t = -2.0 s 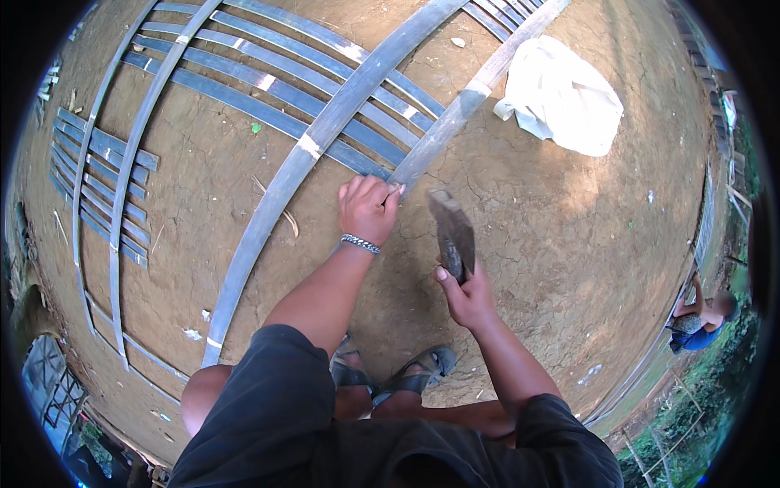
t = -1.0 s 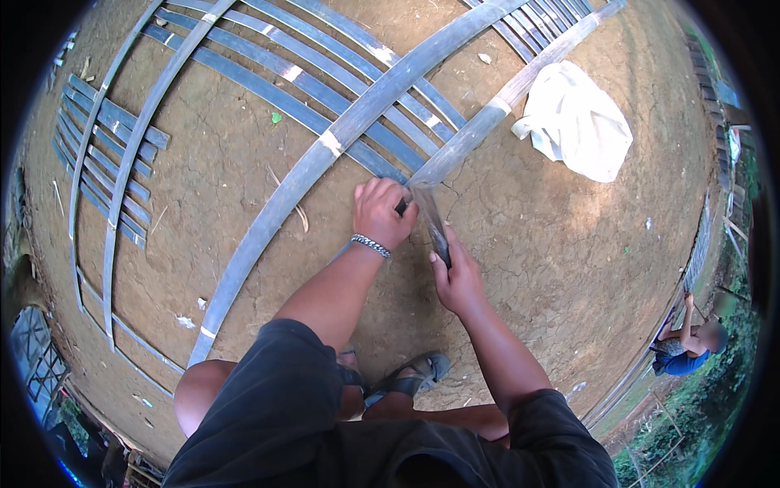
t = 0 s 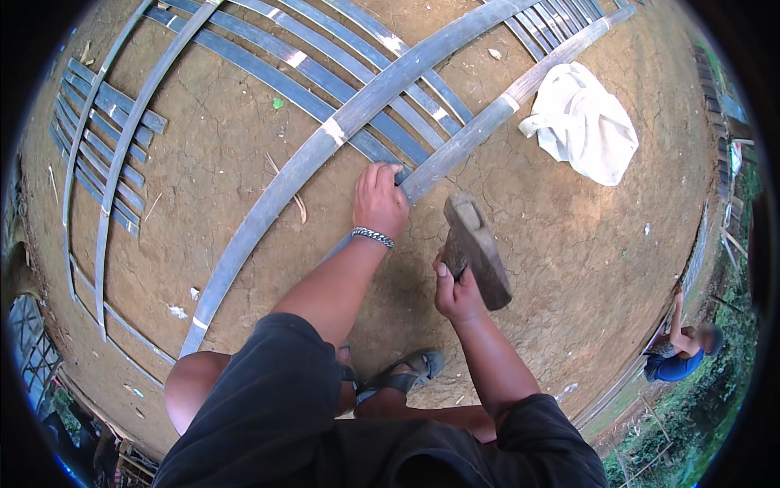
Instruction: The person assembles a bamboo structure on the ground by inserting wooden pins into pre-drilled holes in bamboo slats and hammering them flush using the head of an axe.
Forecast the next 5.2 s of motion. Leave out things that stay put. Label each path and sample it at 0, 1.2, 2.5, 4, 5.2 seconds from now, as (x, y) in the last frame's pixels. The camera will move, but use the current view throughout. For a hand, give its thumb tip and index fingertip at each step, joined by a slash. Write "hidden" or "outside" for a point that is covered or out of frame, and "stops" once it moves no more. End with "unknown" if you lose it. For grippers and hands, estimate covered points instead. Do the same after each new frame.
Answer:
axe with dark handle: (470, 250) (505, 238) (518, 243) (530, 258) (530, 258)
short blue-grey bamboo slat: (118, 99) (118, 99) (118, 99) (114, 90) (157, 112)
left hand: (390, 187)/(397, 168) (387, 185)/(393, 168) (221, 369)/(273, 361) (173, 113)/(160, 125) (220, 126)/(212, 144)
right hand: (433, 265)/(446, 234) (492, 260)/(515, 239) (495, 250)/(524, 230) (461, 325)/(482, 307) (457, 316)/(476, 301)

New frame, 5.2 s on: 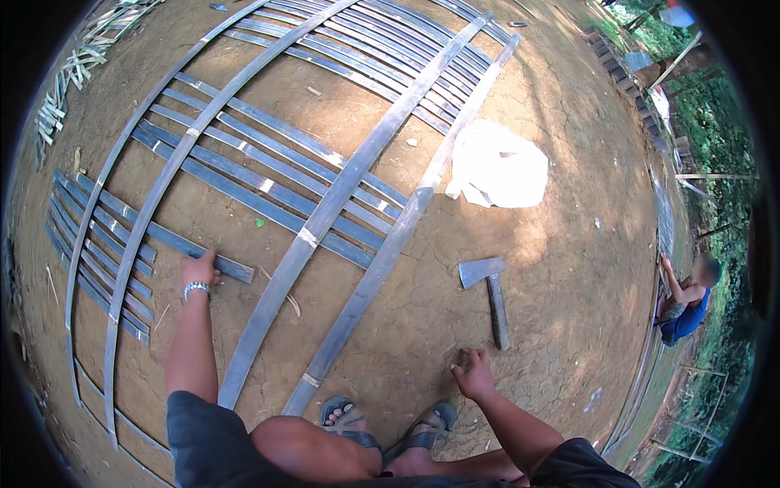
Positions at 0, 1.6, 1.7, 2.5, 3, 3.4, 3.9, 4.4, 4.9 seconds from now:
short blue-grey bamboo slat: (156, 231) (234, 227) (235, 226) (243, 223) (235, 222) (234, 222) (226, 217) stops
left hand: (211, 245)/(206, 262) (268, 231)/(236, 237) (267, 230)/(235, 236) (260, 219)/(223, 218) (259, 224)/(220, 222) (268, 211)/(230, 190) (293, 205)/(251, 184) (295, 207)/(252, 181) (298, 188)/(254, 162)
right hand: (452, 369)/(465, 351) (400, 335)/(409, 313) (395, 330)/(404, 308) (374, 300)/(379, 288) stops

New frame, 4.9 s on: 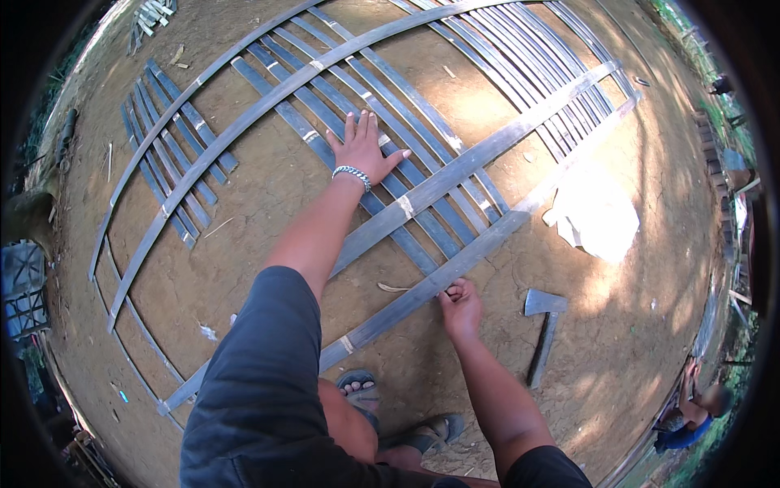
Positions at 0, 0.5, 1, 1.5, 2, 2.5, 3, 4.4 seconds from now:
left hand: (407, 157)/(370, 117) (429, 155)/(384, 108) (434, 140)/(385, 101) (433, 141)/(387, 100) (429, 134)/(377, 100) (412, 127)/(357, 107) (413, 125)/(361, 103) (370, 137)/(346, 116)

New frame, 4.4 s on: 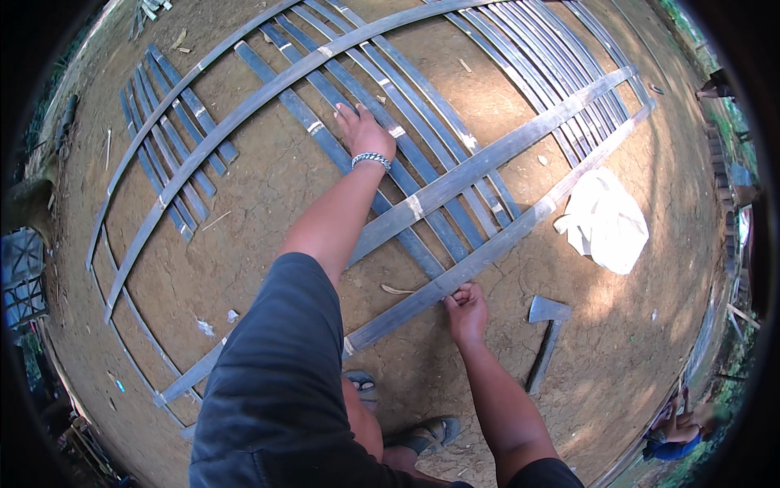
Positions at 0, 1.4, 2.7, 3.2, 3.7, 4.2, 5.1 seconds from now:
short blue-grey bamboo slat: (331, 146) (331, 145) (340, 134) (346, 152) (349, 151) (346, 147) (358, 156)
short blue-grey bamboo slat: (361, 129) (361, 127) (380, 143) stops
left hand: (379, 129)/(355, 105) (379, 130)/(361, 104) (350, 142)/(320, 120) (350, 143)/(332, 117) (348, 142)/(330, 117) (350, 161)/(320, 135) (425, 305)/(439, 256)

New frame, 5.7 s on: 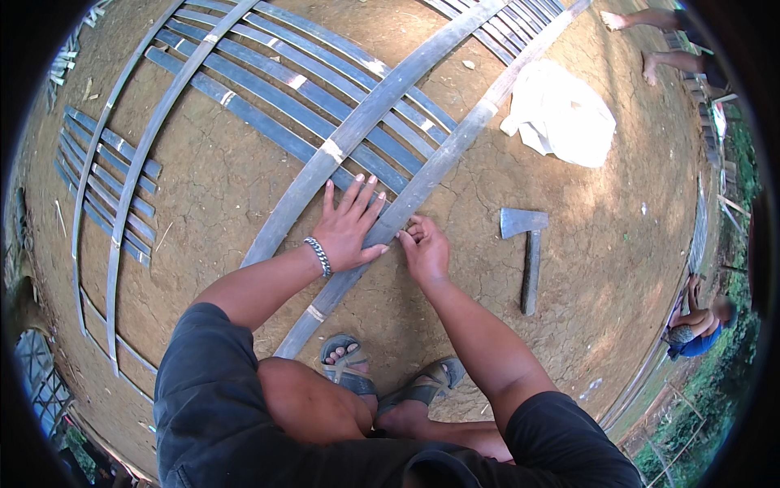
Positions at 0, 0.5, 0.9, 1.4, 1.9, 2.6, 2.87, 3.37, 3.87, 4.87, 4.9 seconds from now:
white cloth bag: (561, 113) (561, 113) (561, 113) (561, 113) (561, 113) (557, 120) (546, 119) (559, 118) (567, 119) stops
right hand: (398, 235)/(408, 221) (398, 235)/(409, 222) (399, 235)/(410, 221) (397, 235)/(409, 221) (446, 251)/(463, 232) (567, 118)/(567, 115) (554, 120)/(551, 116) (545, 124)/(543, 123) (554, 120)/(556, 116) (403, 225)/(405, 221) (403, 224)/(406, 221)

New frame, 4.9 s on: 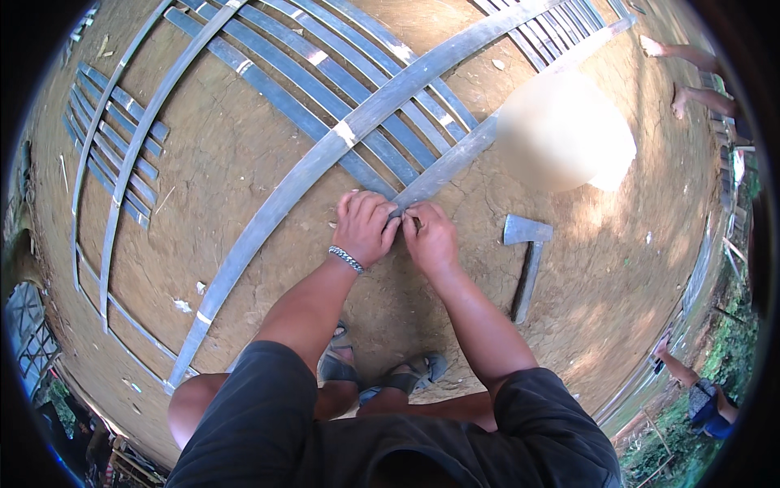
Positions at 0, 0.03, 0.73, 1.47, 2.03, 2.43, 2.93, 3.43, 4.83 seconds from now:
axe with dark handle: (531, 256) (531, 256) (531, 256) (531, 256) (531, 256) (531, 256) (531, 256) (531, 256) (445, 248)
right hand: (407, 216)/(409, 213) (407, 216)/(410, 213) (406, 213)/(409, 211) (406, 213)/(409, 208) (417, 213)/(414, 215) (417, 213)/(412, 214) (409, 211)/(411, 209) (406, 219)/(413, 205) (444, 294)/(461, 265)

